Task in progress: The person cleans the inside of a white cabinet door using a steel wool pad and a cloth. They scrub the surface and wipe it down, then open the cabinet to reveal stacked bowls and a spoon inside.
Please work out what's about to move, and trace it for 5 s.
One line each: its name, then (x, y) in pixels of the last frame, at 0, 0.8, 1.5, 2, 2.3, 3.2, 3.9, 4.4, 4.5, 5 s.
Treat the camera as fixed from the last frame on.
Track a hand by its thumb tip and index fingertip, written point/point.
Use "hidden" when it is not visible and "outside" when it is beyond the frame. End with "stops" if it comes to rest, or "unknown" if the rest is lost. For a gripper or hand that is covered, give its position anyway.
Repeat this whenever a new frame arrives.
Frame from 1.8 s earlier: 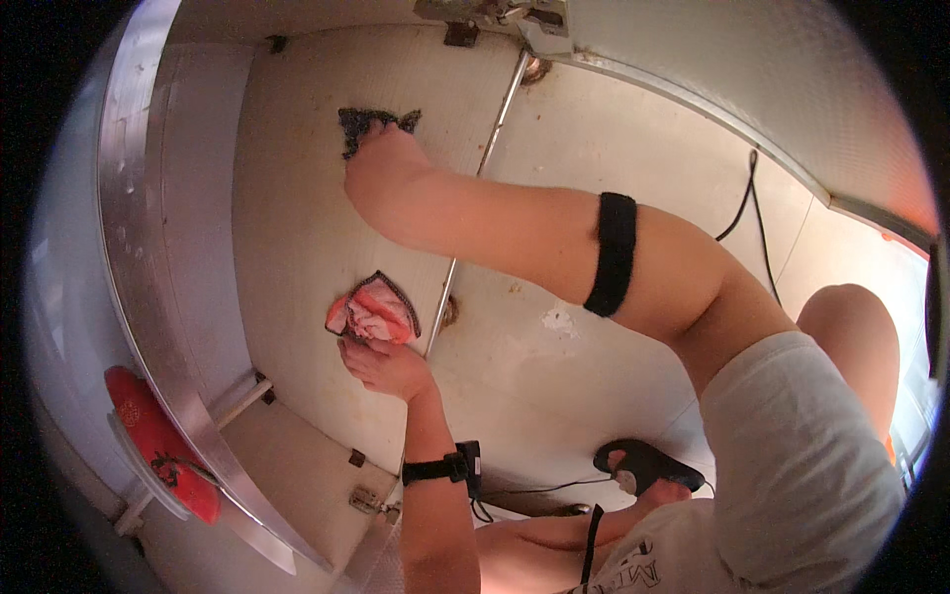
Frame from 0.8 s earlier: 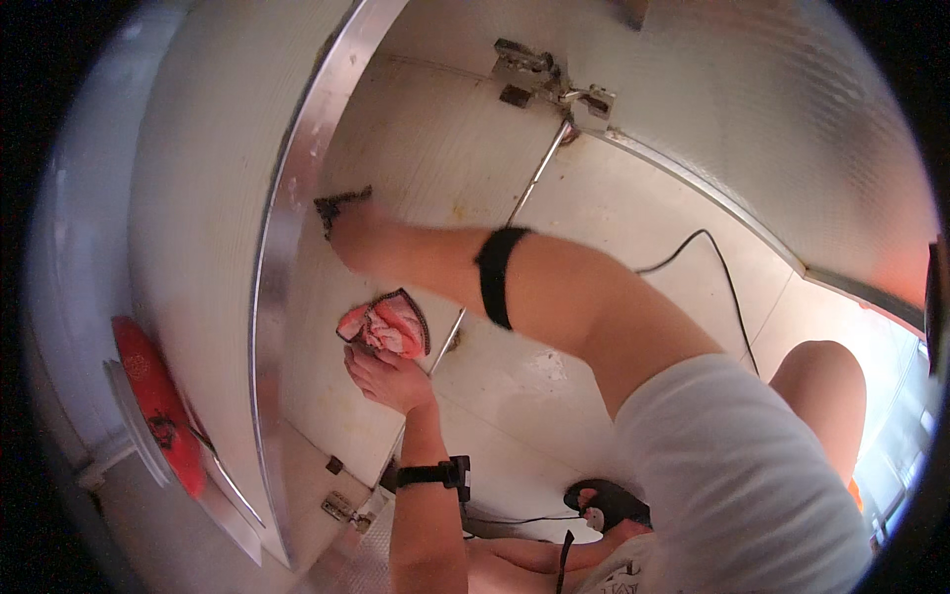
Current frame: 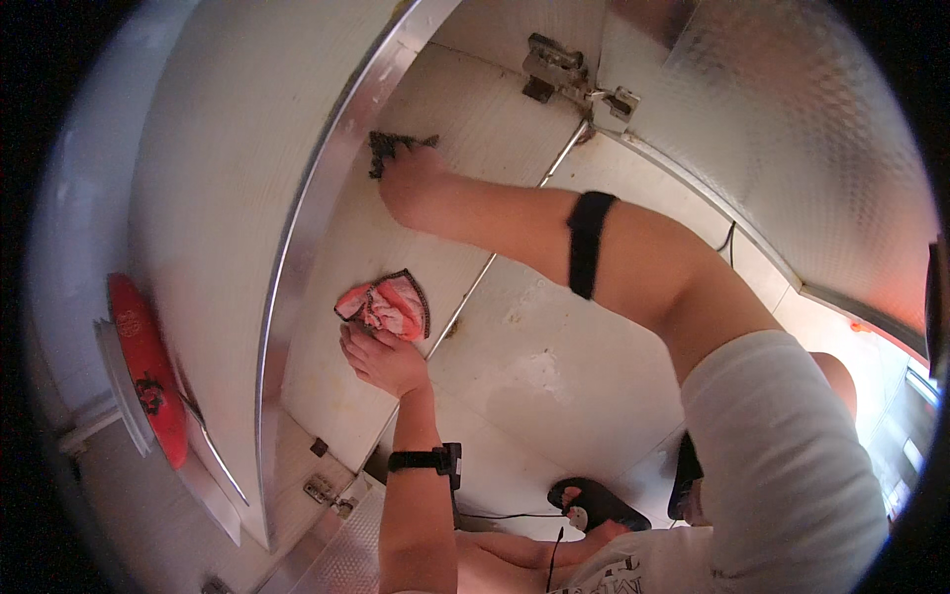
dark steel wool pad: (395, 148) (397, 86) (456, 117) (427, 110) (421, 128) (561, 147) (528, 139) (472, 261) (553, 152) (537, 139)
left hand: (374, 326)/(350, 322) (379, 321)/(354, 316) (395, 316)/(368, 312) (375, 329)/(352, 324) (379, 329)/(355, 323) (411, 329)/(382, 324) (389, 331)/(361, 327) (378, 339)/(351, 332) stops
right hand: (394, 192)/(391, 180) (363, 132)/(376, 125) (454, 161)/(452, 153) (426, 168)/(430, 151) (411, 196)/(423, 173) (544, 204)/(540, 175) (504, 230)/(498, 196) (500, 258)/(491, 225) (537, 211)/(542, 173) (524, 206)/(522, 178)

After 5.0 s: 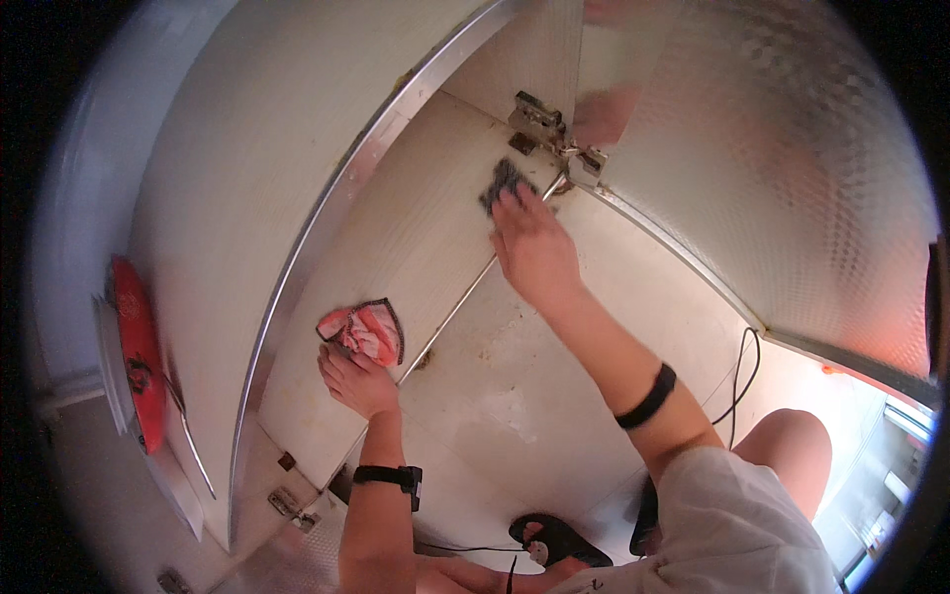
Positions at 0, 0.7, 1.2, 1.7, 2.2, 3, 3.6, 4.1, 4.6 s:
dark steel wool pad: (508, 186) (546, 153) (466, 107) (426, 102) (385, 242) (432, 212) (469, 266) (477, 144) (397, 122)
left hand: (351, 353)/(327, 344) (358, 342)/(334, 334) (375, 337)/(350, 330) (367, 337)/(343, 330) (377, 345)/(352, 338) (370, 346)/(345, 340) (374, 343)/(347, 337) (374, 341)/(348, 335) (367, 334)/(342, 329)
right hand: (492, 244)/(492, 219) (505, 193)/(521, 164) (433, 164)/(447, 142) (400, 170)/(402, 165) (410, 236)/(410, 231) (443, 248)/(438, 230) (488, 282)/(480, 257) (454, 191)/(459, 158) (378, 174)/(381, 169)

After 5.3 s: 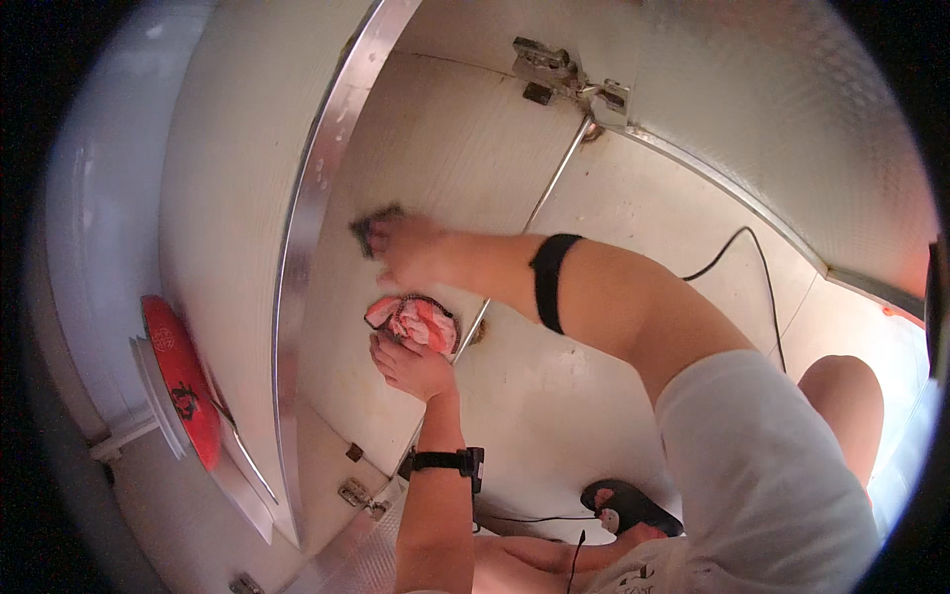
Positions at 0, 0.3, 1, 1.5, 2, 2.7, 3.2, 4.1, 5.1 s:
dark steel wool pad: (376, 229) (450, 75) (494, 229) (489, 264) (467, 193) (421, 436) (377, 400) (355, 353) (432, 370)
left hand: (403, 332)/(377, 329) (418, 332)/(391, 329) (414, 340)/(387, 339) (435, 335)/(408, 334) (418, 362)/(393, 360) (397, 423)/(365, 409) (386, 409)/(373, 396) (358, 370)/(342, 357) (440, 378)/(414, 364)
right hand: (385, 217)/(388, 199) (419, 153)/(427, 122) (502, 258)/(494, 219) (519, 296)/(502, 278) (475, 261)/(461, 239) (435, 390)/(401, 386) (466, 290)/(451, 249) (462, 290)/(448, 251) (471, 278)/(457, 237)

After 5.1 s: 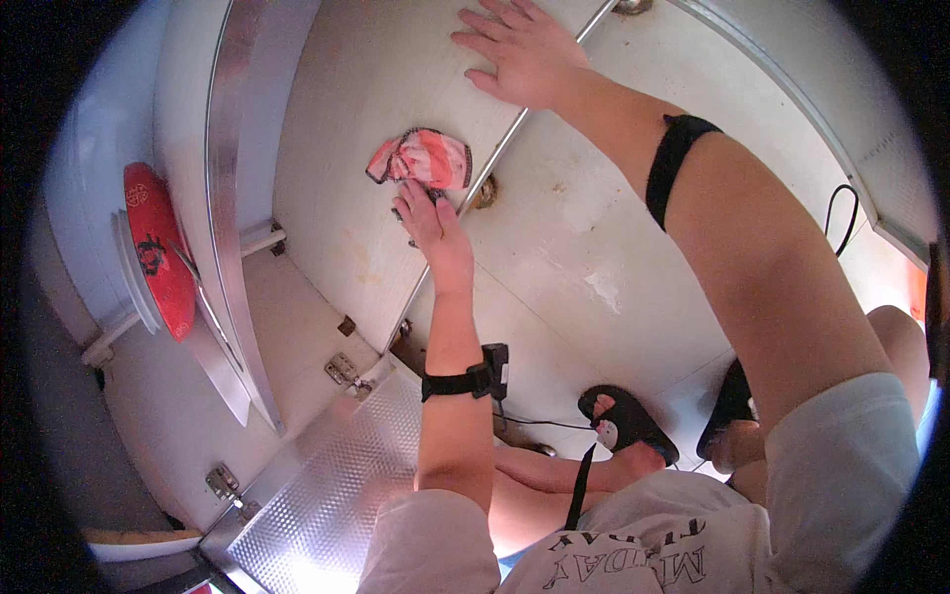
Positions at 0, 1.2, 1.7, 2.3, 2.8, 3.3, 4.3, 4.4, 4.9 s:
dark steel wool pad: (420, 203) (294, 217) stops
red and white cloth: (423, 159) (353, 253) (329, 185) (303, 87) outside outside outside outside outside
left hand: (430, 217)/(401, 200) (362, 244)/(349, 236) (338, 172)/(321, 166) (324, 76)/(315, 66) outside outside outside outside outside
right hand: (471, 76)/(459, 34) (472, 78)/(461, 36) (489, 57)/(477, 21) (485, 35)/outside (499, 14)/outside (495, 23)/outside (514, 3)/outside (519, 8)/outside (558, 8)/outside

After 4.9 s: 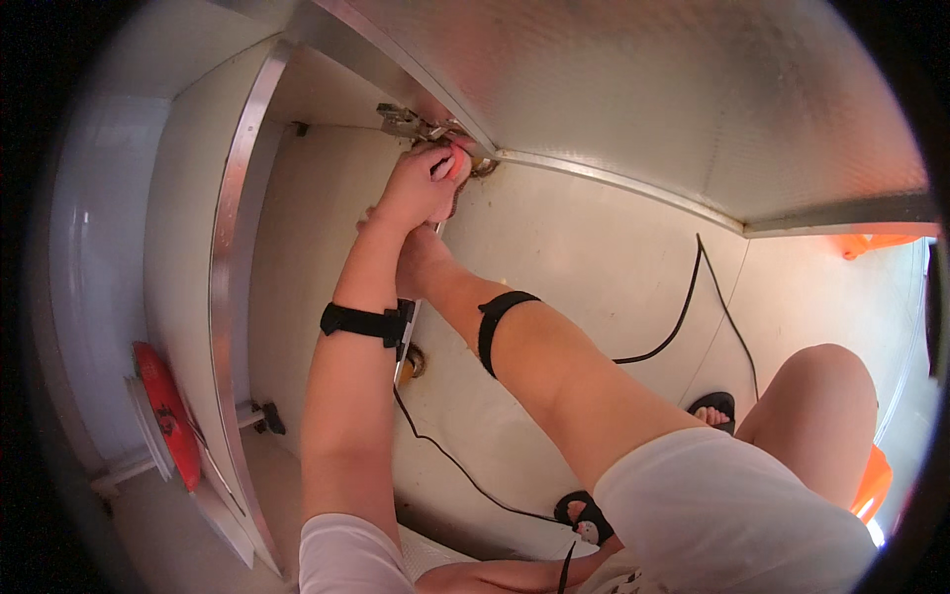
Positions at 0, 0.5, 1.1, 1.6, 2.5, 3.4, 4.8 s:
red and white cloth: (450, 163) (361, 153) (262, 287) (384, 163) (299, 357) (274, 274) (352, 289)
left hand: (455, 178)/(458, 155) (354, 164)/(358, 145) (271, 260)/(266, 256) (387, 180)/(398, 156) (313, 349)/(307, 340) (282, 265)/(284, 260) (336, 512)/(317, 510)
right hand: (387, 268)/(379, 251) (369, 271)/(358, 242) (367, 270)/(356, 242) (370, 291)/(358, 257) (416, 395)/(392, 378) (376, 223)/(375, 184) (351, 300)/(351, 279)

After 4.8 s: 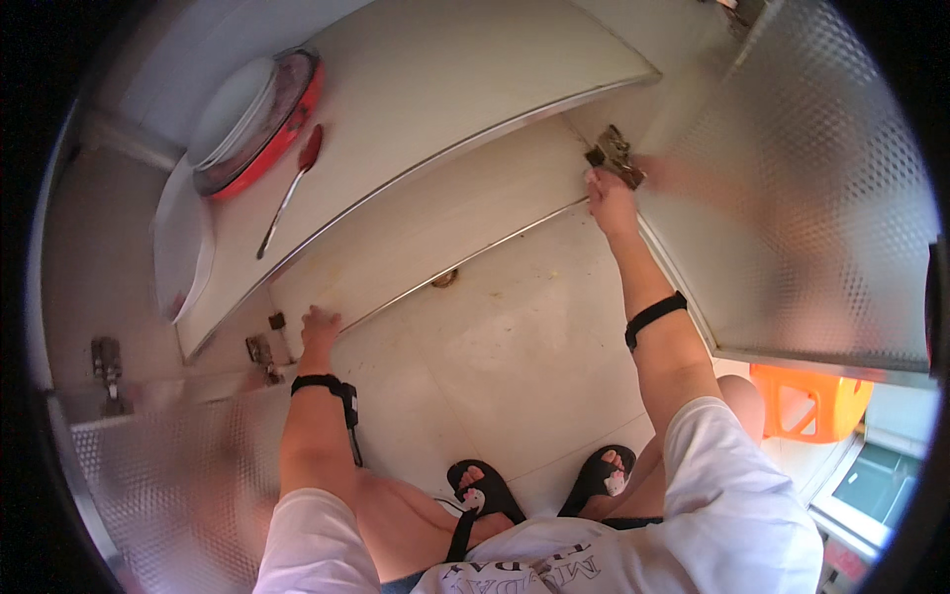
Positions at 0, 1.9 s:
red and white cloth: (594, 183) (388, 255)
left hand: (342, 311)/(314, 300) (260, 431)/(264, 427)
right hand: (592, 186)/(594, 178) (369, 260)/(378, 253)

